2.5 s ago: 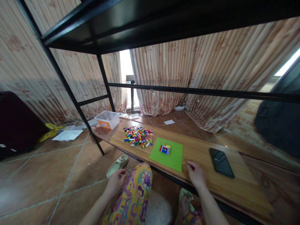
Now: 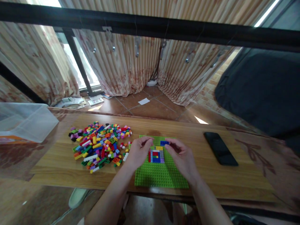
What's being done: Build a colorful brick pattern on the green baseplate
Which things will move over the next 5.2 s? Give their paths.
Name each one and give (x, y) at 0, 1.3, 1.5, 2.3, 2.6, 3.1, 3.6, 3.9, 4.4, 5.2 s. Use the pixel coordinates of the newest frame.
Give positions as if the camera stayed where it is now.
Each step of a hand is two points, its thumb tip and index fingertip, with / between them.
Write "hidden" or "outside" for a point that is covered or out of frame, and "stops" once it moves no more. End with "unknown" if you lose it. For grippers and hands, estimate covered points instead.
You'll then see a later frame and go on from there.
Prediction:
wide blue brick: (165, 143) (158, 147) stops
short white brick: (126, 157) (126, 157) (126, 157) (126, 157) (126, 157) (126, 157) (126, 157) (126, 157) (126, 157) (126, 149)
left hand: (152, 140)/(156, 142) (149, 146)/(153, 143) (149, 146)/(153, 143) (149, 146)/(153, 144) (153, 145)/(156, 145) (153, 145)/(156, 147) (150, 144)/(154, 145) (133, 143)/(136, 145) (121, 157)/(124, 155) (130, 152)/(131, 152)
right hand: (166, 146)/(164, 141) (159, 149)/(154, 144) (158, 149)/(152, 143) (160, 147)/(156, 146) (159, 147)/(155, 147) (159, 147)/(156, 147) (161, 146)/(158, 144) (172, 139)/(168, 138) (172, 142)/(170, 142) (174, 141)/(169, 142)

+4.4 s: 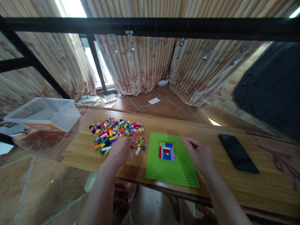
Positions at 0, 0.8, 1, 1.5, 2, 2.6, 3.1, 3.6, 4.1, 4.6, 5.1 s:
short white brick: (138, 151) (138, 144) (145, 145) (165, 148) (178, 144) (174, 148) stops
left hand: (134, 150)/(136, 149) (142, 146)/(143, 147) (148, 143)/(148, 144) (167, 145)/(167, 140) (164, 141)/(163, 138) (161, 142)/(160, 140) (161, 143)/(161, 141) stops
right hand: (184, 140)/(181, 140) (186, 140)/(181, 140) (185, 140)/(180, 140) (168, 153)/(167, 143) (178, 149)/(175, 142) (177, 152)/(172, 145) (177, 147)/(171, 145) (176, 147)/(171, 144) (175, 146)/(171, 145) (175, 147)/(171, 146) (175, 149)/(172, 145)

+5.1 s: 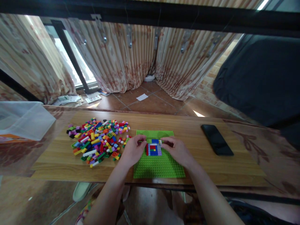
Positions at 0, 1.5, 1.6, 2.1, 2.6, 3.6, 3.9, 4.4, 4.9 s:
long white brick: (90, 153) hidden hidden hidden hidden (144, 155) (149, 153) (151, 155) (151, 157)
left hand: (145, 142)/(148, 139) (93, 127)/(93, 123) (86, 129)/(87, 125) (86, 152)/(93, 144) (92, 154)/(93, 153) (144, 153)/(145, 153) (150, 151)/(147, 151) (147, 150)/(145, 153) (146, 156)/(145, 159)
right hand: (162, 144)/(159, 141) (169, 135)/(168, 135) (169, 136)/(168, 135) (168, 139)/(168, 137) (166, 139)/(166, 137) (169, 136)/(166, 136) (161, 146)/(159, 143) (156, 157)/(154, 159) (157, 157)/(157, 159)

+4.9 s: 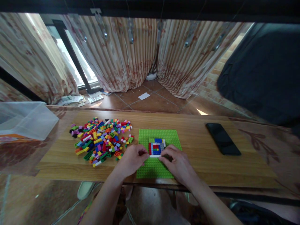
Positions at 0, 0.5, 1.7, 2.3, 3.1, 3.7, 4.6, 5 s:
left hand: (149, 155)/(148, 159) (149, 154)/(149, 159) (151, 154)/(150, 158) (151, 149)/(146, 157) (79, 125)/(82, 128) (67, 131)/(70, 132) (89, 148)/(89, 146) (90, 143)/(90, 142)
right hand: (161, 157)/(160, 159) (161, 157)/(161, 159) (161, 153)/(162, 157) (172, 142)/(175, 148) (142, 152)/(142, 155) (105, 162)/(100, 158) (110, 156)/(107, 157) (112, 154)/(109, 155)

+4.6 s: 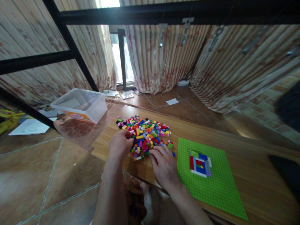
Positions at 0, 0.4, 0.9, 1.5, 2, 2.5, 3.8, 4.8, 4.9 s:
small blue brick: hidden hidden hidden hidden hidden (162, 141) (229, 171) (213, 164) (212, 164)
left hand: (133, 140)/(133, 139) (135, 136)/(134, 135) (148, 138)/(147, 136) (151, 138)/(150, 137) (149, 139)/(150, 139) (152, 136)/(153, 138) (211, 155)/(206, 152) (203, 154)/(202, 152) (202, 154)/(202, 152)
right hand: (151, 155)/(148, 154) (156, 154)/(152, 153) (159, 152)/(156, 150) (161, 145)/(159, 139) (161, 144)/(159, 139) (160, 144)/(159, 138) (230, 168)/(224, 165) (216, 167)/(210, 165) (215, 166)/(210, 165)

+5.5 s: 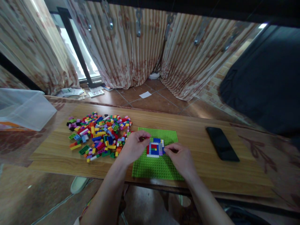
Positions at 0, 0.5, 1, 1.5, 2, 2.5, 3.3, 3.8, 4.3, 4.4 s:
small red brick: hidden hidden (152, 142) (163, 151) (170, 154) (164, 154) stops
left hand: (150, 140)/(153, 139) (151, 142)/(154, 141) (156, 146)/(158, 143) (166, 152)/(166, 148) (157, 143)/(157, 142) (155, 142)/(156, 142) (152, 142)/(154, 142) stops
right hand: (165, 148)/(164, 150) (164, 148)/(163, 150) (165, 147)/(164, 149) (161, 154)/(158, 148) (170, 157)/(164, 153) (165, 156)/(161, 154) (166, 157)/(161, 154) (168, 154)/(164, 153) (163, 154)/(162, 153) (163, 154)/(162, 153)

